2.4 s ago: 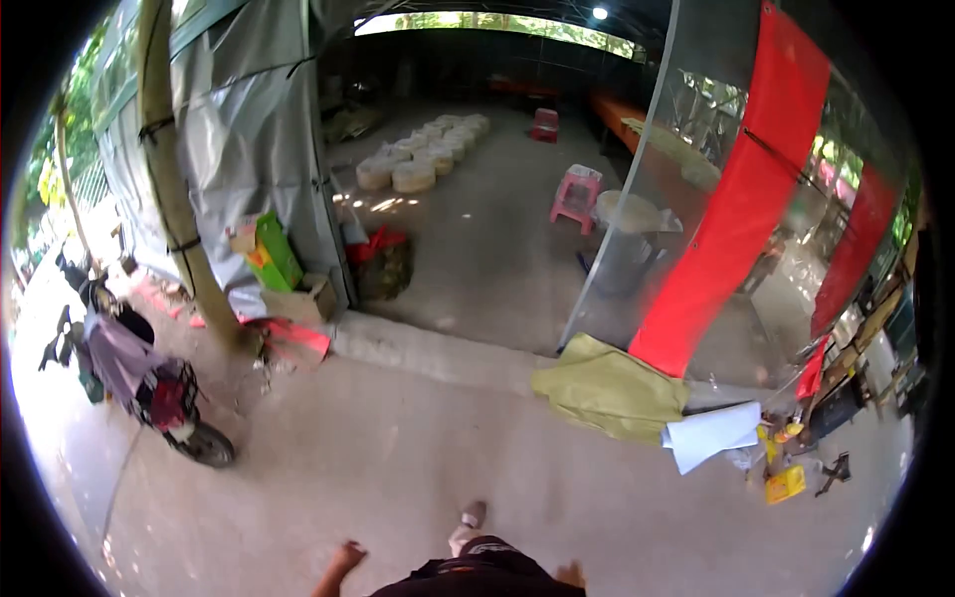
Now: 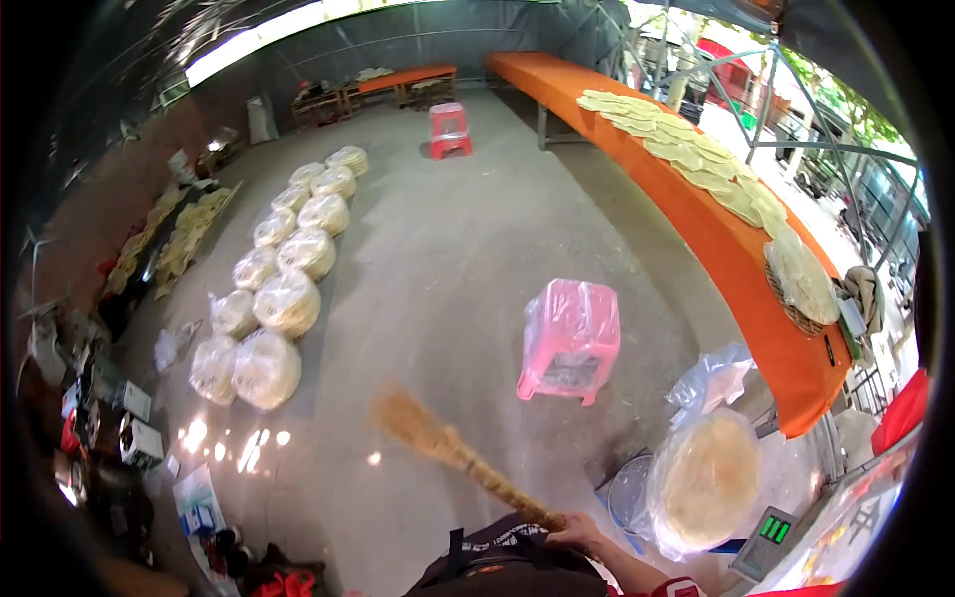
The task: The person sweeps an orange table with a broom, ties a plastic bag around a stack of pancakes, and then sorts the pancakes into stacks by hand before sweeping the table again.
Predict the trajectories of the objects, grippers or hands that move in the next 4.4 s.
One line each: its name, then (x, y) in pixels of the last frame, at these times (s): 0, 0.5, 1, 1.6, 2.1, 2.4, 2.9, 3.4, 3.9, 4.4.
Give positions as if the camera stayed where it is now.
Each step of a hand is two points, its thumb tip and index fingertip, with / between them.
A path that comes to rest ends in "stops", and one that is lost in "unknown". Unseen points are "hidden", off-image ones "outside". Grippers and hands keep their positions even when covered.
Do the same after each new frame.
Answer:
straw hand broom: (477, 470) (546, 250) (532, 175) (557, 120) (560, 90) (560, 77) (567, 77) (554, 73) (553, 67) (581, 68)
left hand: (369, 592)/(363, 588) (416, 377)/(411, 377) (425, 242)/(418, 244) (483, 183)/(477, 183) unknown
right hand: (547, 538)/(551, 527) (554, 292)/(557, 300) (538, 196)/(543, 199) (566, 132)/(572, 132) unknown

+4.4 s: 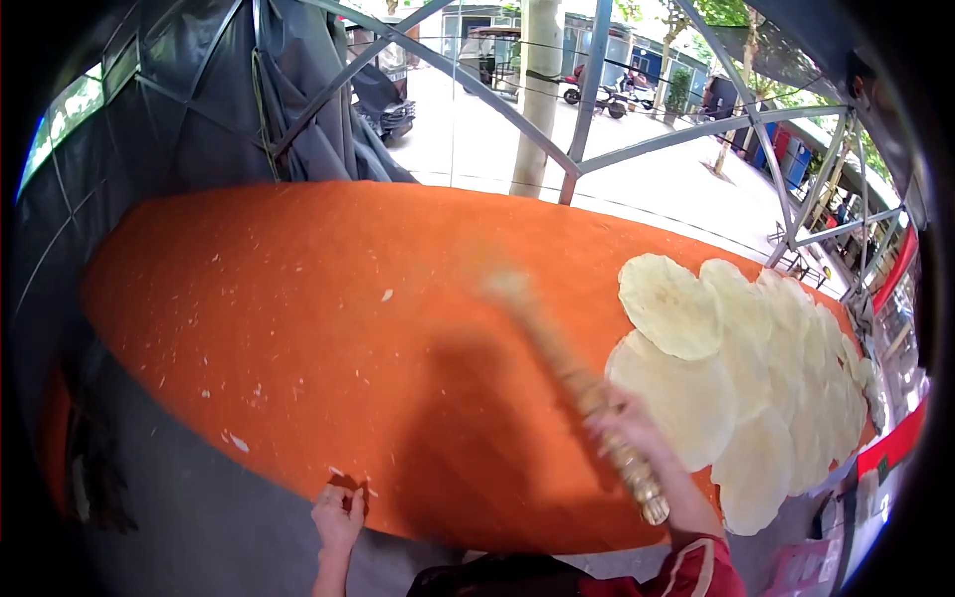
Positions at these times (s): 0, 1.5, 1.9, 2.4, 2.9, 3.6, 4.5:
straw hand broom: (571, 373) (591, 254) (577, 268) (481, 372) (287, 516) outside (245, 484)
left hand: (359, 496)/(351, 501) (347, 458)/(340, 462) (339, 466)/(339, 478) (341, 474)/(339, 484) outside outside (207, 579)/(208, 573)
right hand: (598, 421)/(595, 397) (561, 270)/(559, 265) (567, 291)/(565, 288) (500, 436)/(496, 415) (346, 585)/(341, 549) outside (243, 538)/(251, 529)

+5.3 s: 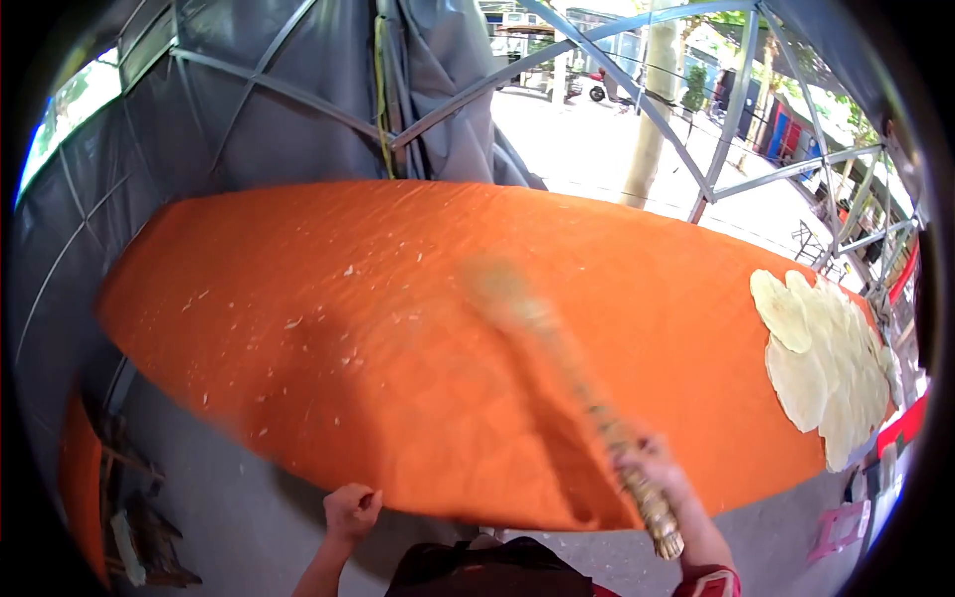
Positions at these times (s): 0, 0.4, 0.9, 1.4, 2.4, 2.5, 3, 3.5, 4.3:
straw hand broom: (579, 388) (489, 364) (491, 295) (414, 261) (339, 388) (416, 330) (382, 439) (414, 528) (222, 415)
left hand: (379, 495)/(372, 498) (390, 466)/(377, 473) (385, 459)/(374, 468) (385, 461)/(375, 467) (380, 462)/(372, 468) (378, 467)/(369, 474) (292, 566)/(295, 563) outside (204, 540)/(204, 533)
right hand: (612, 464)/(607, 440) (546, 405)/(540, 381) (528, 325)/(529, 312) (445, 270)/(442, 264) (406, 410)/(396, 390) (449, 392)/(449, 374) (402, 545)/(407, 511) outside/(426, 571) (220, 476)/(227, 465)

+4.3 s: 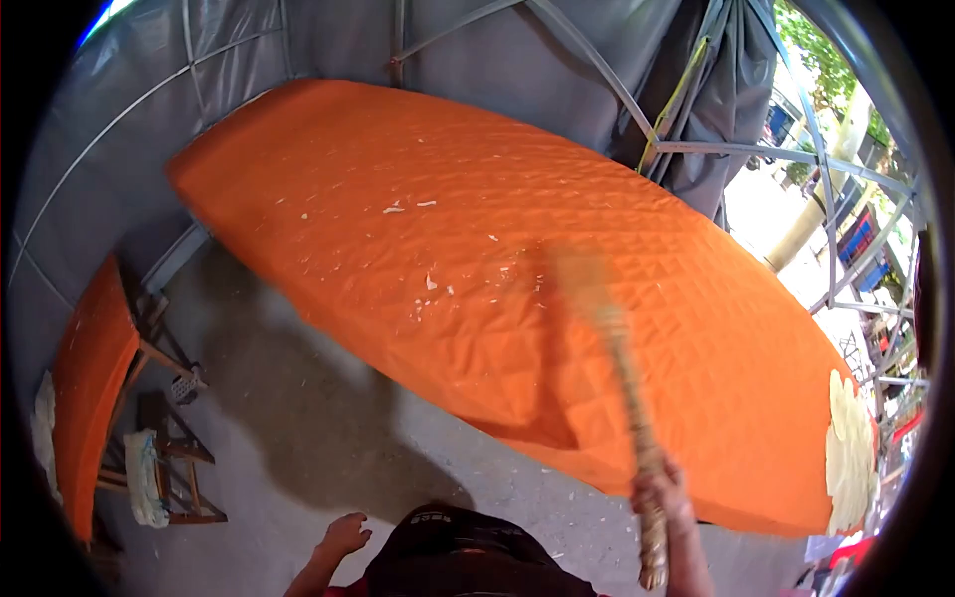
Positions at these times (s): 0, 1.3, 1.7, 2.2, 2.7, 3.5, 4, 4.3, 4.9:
straw hand broom: (634, 410) (536, 241) (487, 202) (457, 142) (426, 174) (404, 244) (342, 326) (355, 352) (296, 346)
left hand: (369, 536)/(363, 522) (407, 304)/(393, 306) (397, 309)/(386, 309) (397, 296)/(385, 297) (397, 303)/(381, 306) (343, 348)/(332, 347) (256, 419)/(258, 414) (253, 444)/(255, 438) (207, 427)/(213, 418)
right hand: (640, 485)/(636, 471) (574, 278)/(569, 266) (509, 216)/(504, 210) (463, 146)/(460, 151) (438, 181)/(439, 180) (415, 299)/(417, 277) (341, 409)/(355, 395) (338, 448)/(356, 415) (261, 425)/(285, 401)

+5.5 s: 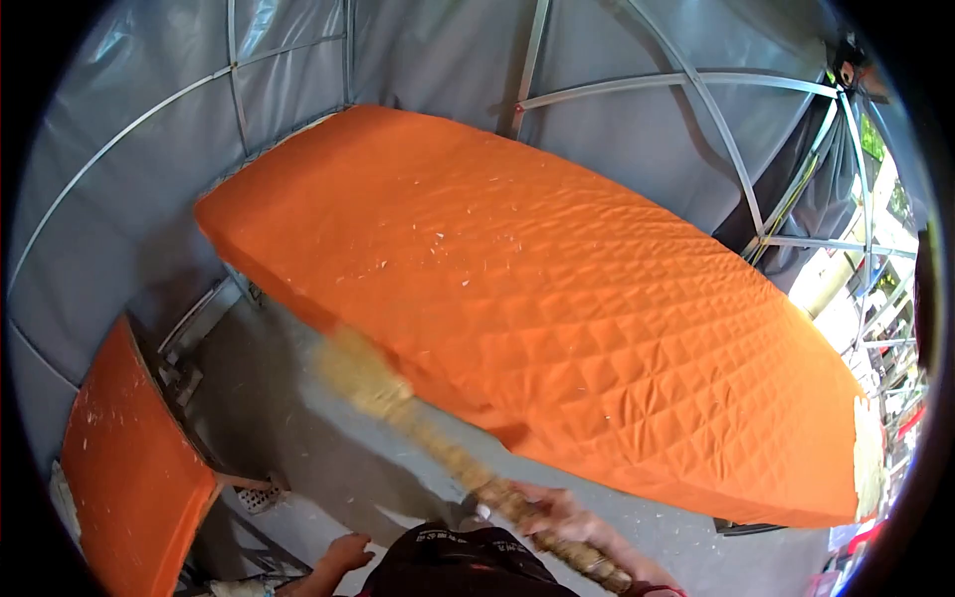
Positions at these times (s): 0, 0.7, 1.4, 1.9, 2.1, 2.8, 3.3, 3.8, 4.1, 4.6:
straw hand broom: (463, 467) (599, 316) (400, 285) (565, 217) (434, 197) (473, 195) (444, 241) (380, 279) (250, 288) (227, 234)
left hand: (373, 555)/(366, 542) (396, 373)/(393, 363) (370, 312)/(356, 309) (382, 295)/(365, 298) (381, 297)/(365, 299) (376, 296)/(359, 295) (308, 359)/(303, 358) (242, 375)/(241, 374) (246, 378)/(249, 377) (216, 318)/(218, 318)
right hand: (530, 522)/(525, 492) (606, 360)/(604, 351) (446, 302)/(447, 292) (556, 222)/(560, 226) (460, 212)/(454, 209) (481, 221)/(482, 214) (432, 277)/(442, 270) (353, 346)/(371, 331) (270, 321)/(279, 317) (247, 242)/(251, 232)

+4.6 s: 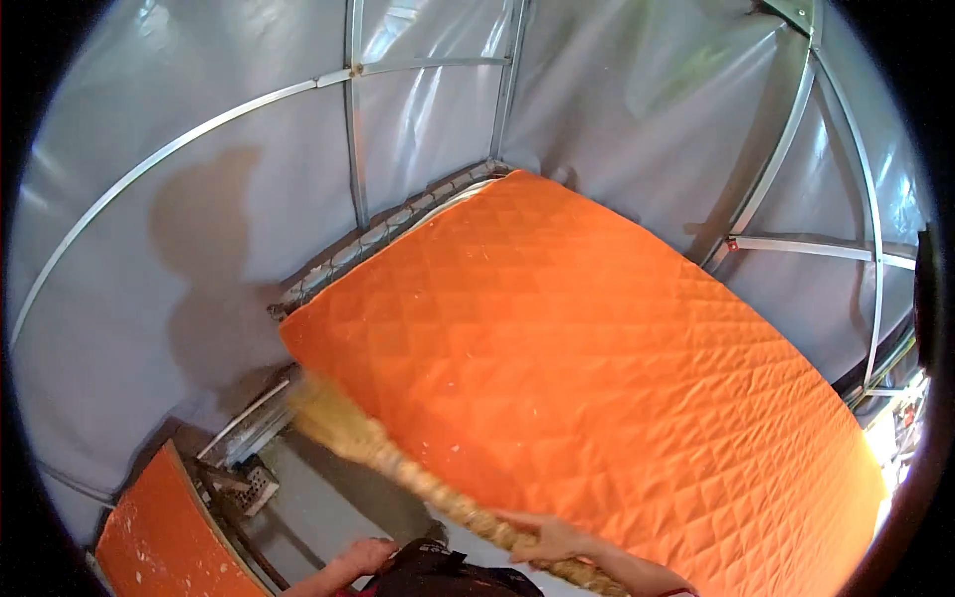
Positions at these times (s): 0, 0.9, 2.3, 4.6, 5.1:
straw hand broom: (440, 497) (565, 315) outside hidden hidden
left hand: (391, 559)/(388, 551) (370, 531)/(364, 520) outside unknown
right hand: (516, 541)/(506, 509) (564, 358)/(565, 349) outside unknown

